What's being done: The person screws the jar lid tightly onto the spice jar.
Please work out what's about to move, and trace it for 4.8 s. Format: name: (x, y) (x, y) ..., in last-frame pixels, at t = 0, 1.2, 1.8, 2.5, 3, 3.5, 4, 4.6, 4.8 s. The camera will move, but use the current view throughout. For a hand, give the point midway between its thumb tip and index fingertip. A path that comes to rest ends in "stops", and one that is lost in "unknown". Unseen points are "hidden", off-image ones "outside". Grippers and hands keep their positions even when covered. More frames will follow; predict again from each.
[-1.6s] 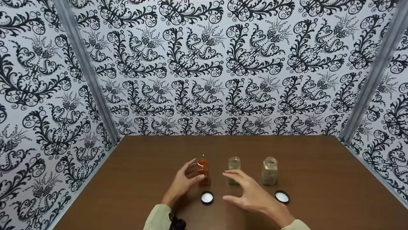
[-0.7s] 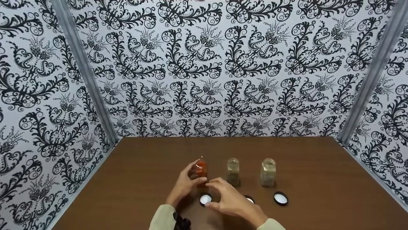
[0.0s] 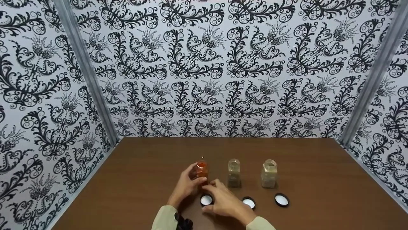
black jar lid with white liner: (207, 200) (207, 198) (204, 189) (204, 180) (201, 171) (200, 167) (200, 163) stops
right hand: (203, 200) (204, 201) (203, 192) (200, 182) (200, 171) (199, 167) (201, 164) stops

